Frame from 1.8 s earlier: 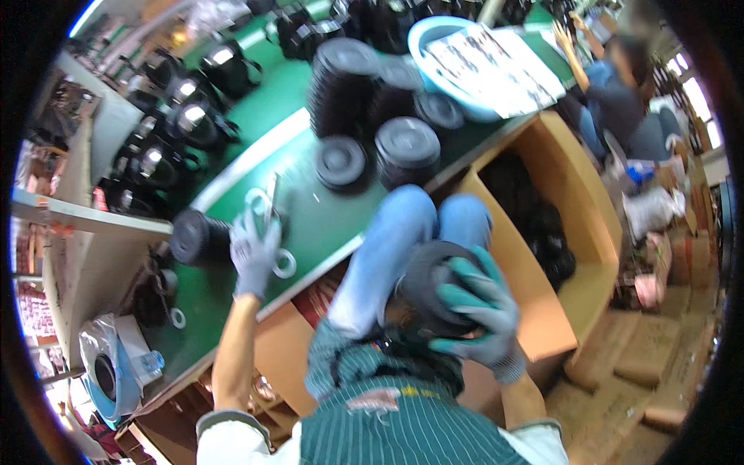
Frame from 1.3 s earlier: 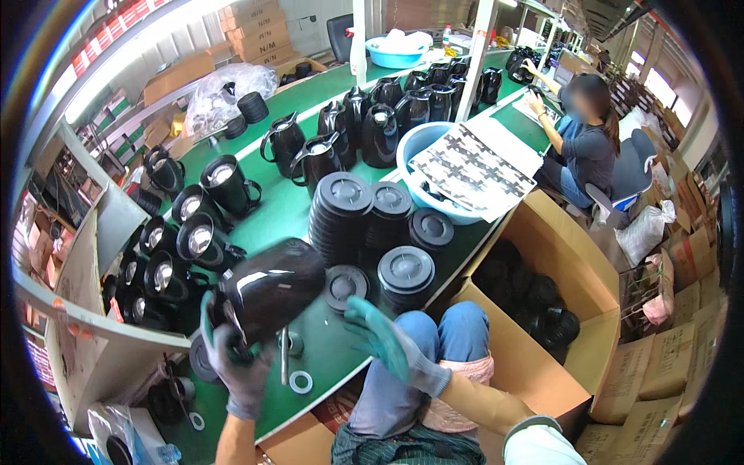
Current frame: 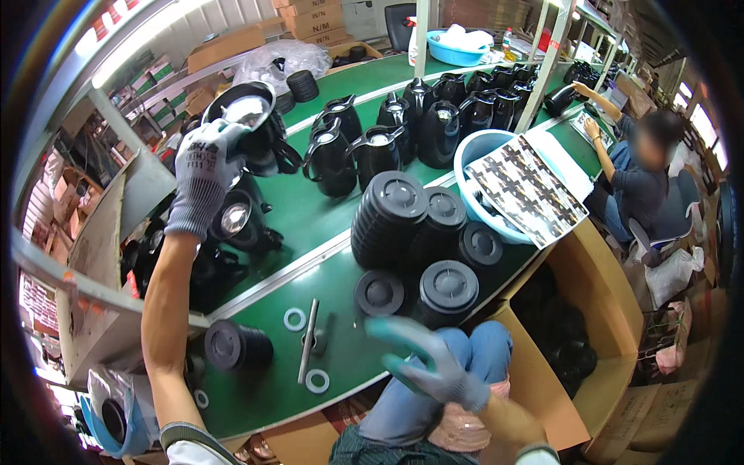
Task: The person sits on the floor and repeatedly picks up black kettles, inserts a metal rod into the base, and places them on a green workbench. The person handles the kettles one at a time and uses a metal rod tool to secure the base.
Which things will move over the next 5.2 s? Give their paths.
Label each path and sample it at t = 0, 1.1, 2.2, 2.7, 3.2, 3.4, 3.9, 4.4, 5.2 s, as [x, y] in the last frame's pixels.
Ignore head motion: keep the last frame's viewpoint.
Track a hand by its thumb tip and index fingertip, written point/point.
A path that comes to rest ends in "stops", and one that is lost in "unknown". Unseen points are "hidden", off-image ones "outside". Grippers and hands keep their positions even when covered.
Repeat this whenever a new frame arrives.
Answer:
black kettle: [251, 130] [315, 406] [344, 430] [363, 418] [367, 425] [350, 421] [350, 409] [356, 415] [341, 463]
round black base cap: [379, 292] [372, 290] [402, 438] [430, 398] [433, 399] [422, 400] [429, 390] [430, 408] outside
silver glass flask liner: [244, 113] [318, 401] hidden hidden hidden hidden hidden hidden hidden
left hand: [240, 158]/[241, 132] [295, 412]/[312, 394] [302, 393]/[336, 386] [321, 425]/[318, 411] [317, 432]/[315, 419] [305, 421]/[301, 406] [301, 404]/[297, 384] [295, 395]/[296, 368] [316, 395]/[350, 406]
right hand: [389, 365]/[376, 326] [352, 321]/[379, 273] outside/[392, 435] [432, 407]/[424, 372] [422, 400]/[412, 363] [425, 411]/[418, 370] [439, 396]/[424, 358] [437, 443]/[425, 367] outside

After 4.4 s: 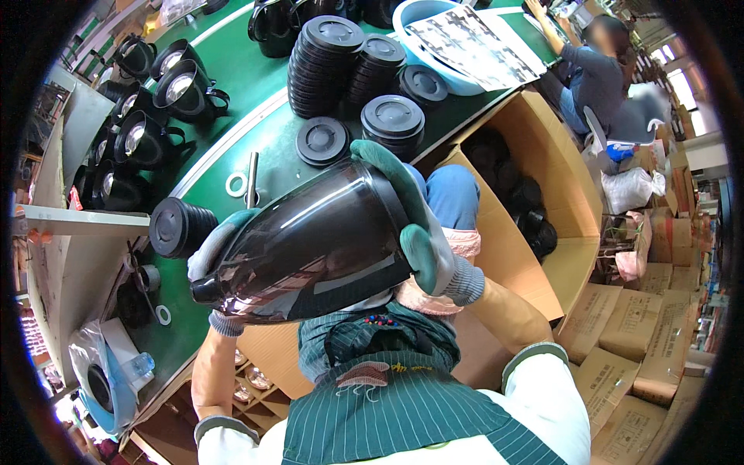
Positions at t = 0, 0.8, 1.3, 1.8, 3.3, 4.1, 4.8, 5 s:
metal T-handle wrench: [252, 183] [252, 183] [252, 183] [252, 183] [252, 183] [252, 183] [245, 190] [272, 179]
black kettle: [308, 246] [303, 321] [322, 261] [325, 253] [321, 263] [423, 251] [397, 280] [394, 297]
round black base cap: [392, 215] [350, 344] [410, 224] [423, 242] [413, 242] [407, 255] [402, 264] [402, 287]
left hand: [241, 243]/[240, 212] [267, 249]/[304, 254] [267, 286]/[260, 236] [243, 247]/[258, 216] unknown
right hand: [408, 235]/[377, 147] [366, 407]/[316, 392] [431, 209]/[373, 165] [427, 281]/[420, 180] [417, 227]/[387, 188] [408, 260]/[420, 221] [397, 284]/[400, 231] [479, 228]/[445, 198]

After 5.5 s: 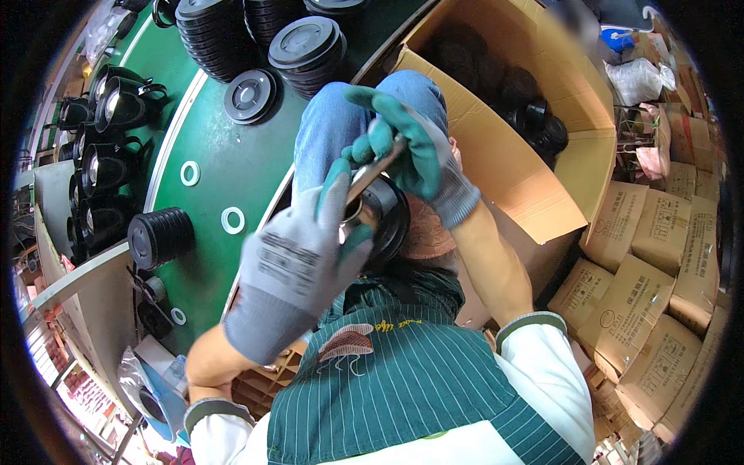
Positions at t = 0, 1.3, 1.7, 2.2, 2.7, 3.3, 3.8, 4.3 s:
metal T-handle wrench: [363, 192] [381, 212] [353, 184] [337, 233] [331, 180] [382, 211] [380, 199] [360, 171]
left hand: [360, 245]/[338, 169] [457, 142]/[467, 137] [391, 133]/[380, 83] [378, 199]/[335, 196] [360, 219]/[310, 183] [356, 241]/[378, 179] [384, 224]/[356, 178] [353, 195]/[343, 163]
right hand: [388, 111]/[351, 96] [383, 351]/[376, 324] [351, 334]/[331, 304] [418, 167]/[377, 136] [327, 130]/[310, 139] [430, 209]/[417, 200] [433, 154]/[446, 203] [420, 79]/[426, 113]

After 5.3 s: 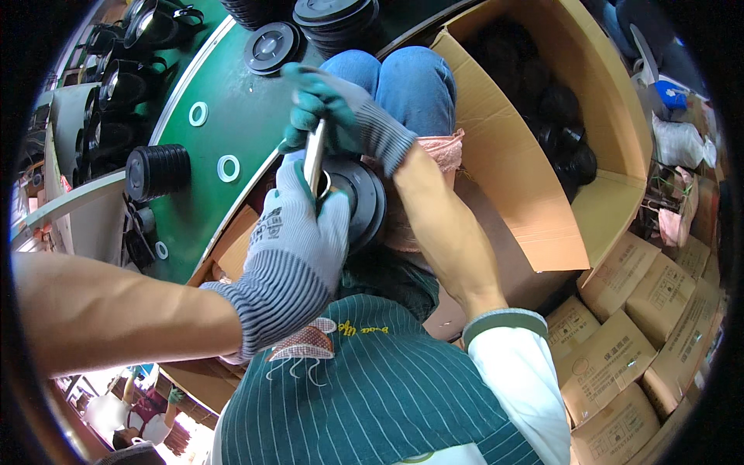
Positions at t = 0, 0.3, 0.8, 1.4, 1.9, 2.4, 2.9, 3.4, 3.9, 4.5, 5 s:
metal T-handle wrench: [315, 169] [334, 158] [351, 179] [343, 149] [218, 109] [217, 119] stops
black kettle: [355, 215] [355, 215] [355, 215] [355, 215] [355, 215] [364, 196] [366, 202] [368, 195] [381, 137] [313, 206] [144, 387]
round black base cap: [353, 203] [353, 203] [353, 203] [353, 203] [353, 203] [351, 185] [245, 140] [123, 192] [267, 87] [262, 105] [262, 105]
silver glass flask liner: hidden hidden hidden hidden hidden hidden [334, 200] [337, 200] [331, 146] [299, 182] [280, 206]
left hand: [332, 193]/[296, 171] [350, 188]/[324, 156] [326, 209]/[359, 157] [307, 199]/[311, 113] [203, 126]/[183, 117] [323, 234]/[328, 128] [188, 160]/[218, 121] [113, 214]/[119, 200] [255, 92]/[237, 96] [231, 365]/[128, 286] [149, 433]/[144, 420]
right hand: [294, 71]/[305, 100] [347, 68]/[354, 88] [451, 149]/[429, 188] [502, 177]/[448, 125] [503, 198]/[466, 135] [401, 146]/[388, 129] [335, 262]/[327, 183] [347, 259]/[327, 212] [468, 154]/[419, 124] [341, 162]/[300, 169] [286, 171]/[267, 198]

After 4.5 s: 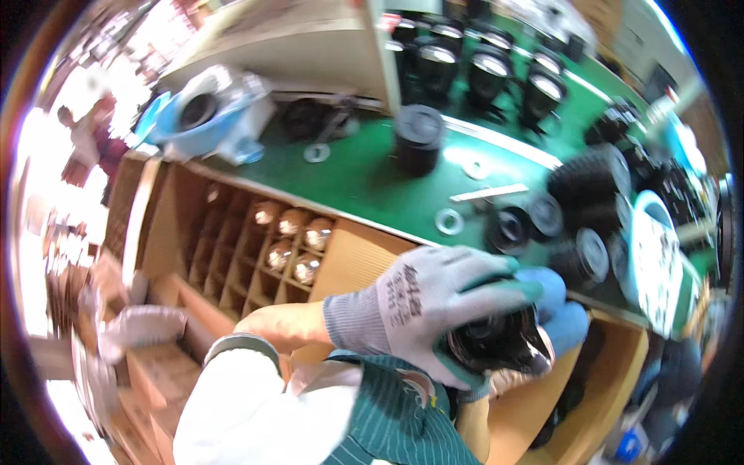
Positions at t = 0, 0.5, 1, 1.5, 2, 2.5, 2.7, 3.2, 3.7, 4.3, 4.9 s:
black kettle: [494, 331] [150, 160] hidden hidden hidden hidden hidden hidden hidden hidden hidden
black kettle: [542, 96] [542, 96] [542, 96] [542, 96] [542, 96] [542, 96] [542, 96] [557, 107] [549, 214] [439, 257] [419, 241]
silver glass flask liner: [491, 305] [460, 293] [406, 264] [330, 255] [295, 303] hidden hidden hidden hidden hidden hidden
left hand: [460, 384]/[523, 288] [103, 185]/[115, 172] [393, 283]/[375, 227] [330, 298]/[304, 239] [316, 321]/[271, 306] [341, 299]/[319, 265] [450, 216]/[456, 181] [536, 110]/[547, 104] [497, 237]/[530, 231] [385, 250]/[397, 251] [412, 239]/[426, 245]
right hand: [518, 328]/[496, 299] [496, 292]/[457, 278] [418, 288]/[426, 258] [324, 282]/[338, 231] [315, 299]/[326, 260] [453, 271]/[463, 245] [524, 268]/[530, 248] [536, 285]/[545, 266] [511, 264]/[534, 236] [453, 317]/[479, 298] [499, 235]/[535, 243]

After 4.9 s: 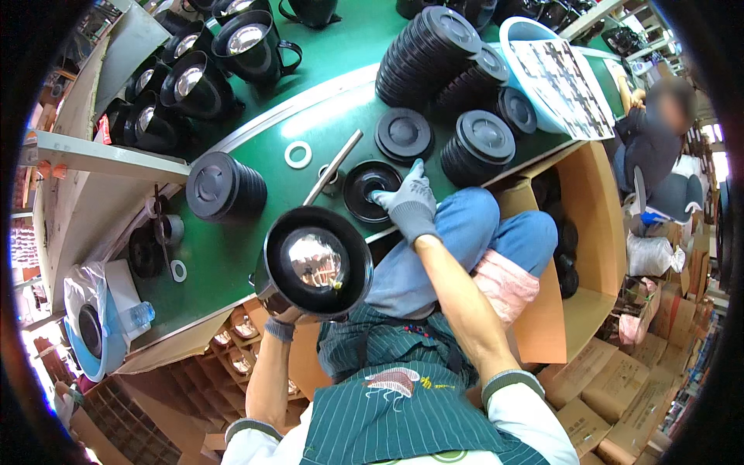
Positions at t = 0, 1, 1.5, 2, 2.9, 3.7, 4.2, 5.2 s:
metal T-handle wrench: [331, 171] [331, 171] [331, 171] [331, 171] [331, 171] [331, 171] [331, 171] [517, 268]
black kettle: [310, 265] [384, 288] [412, 269] [404, 285] [434, 260] [419, 267] [495, 277] [463, 298]
round black base cap: [373, 192] [458, 297] [501, 287] [499, 310] [510, 263] [523, 300] [561, 266] [479, 291]
left hand: [305, 269]/[321, 257] [361, 266]/[378, 256] [361, 238]/[359, 218] [353, 266]/[367, 252] [398, 257]/[392, 225] [319, 210]/[371, 217] [436, 299]/[442, 268] [489, 302]/[502, 244]
right hand: [374, 193]/[416, 164] [460, 370]/[489, 330] [478, 355]/[517, 232] [465, 372]/[519, 269] [515, 294]/[507, 234] [508, 355]/[551, 261] [581, 282]/[548, 234] [513, 250]/[506, 220]

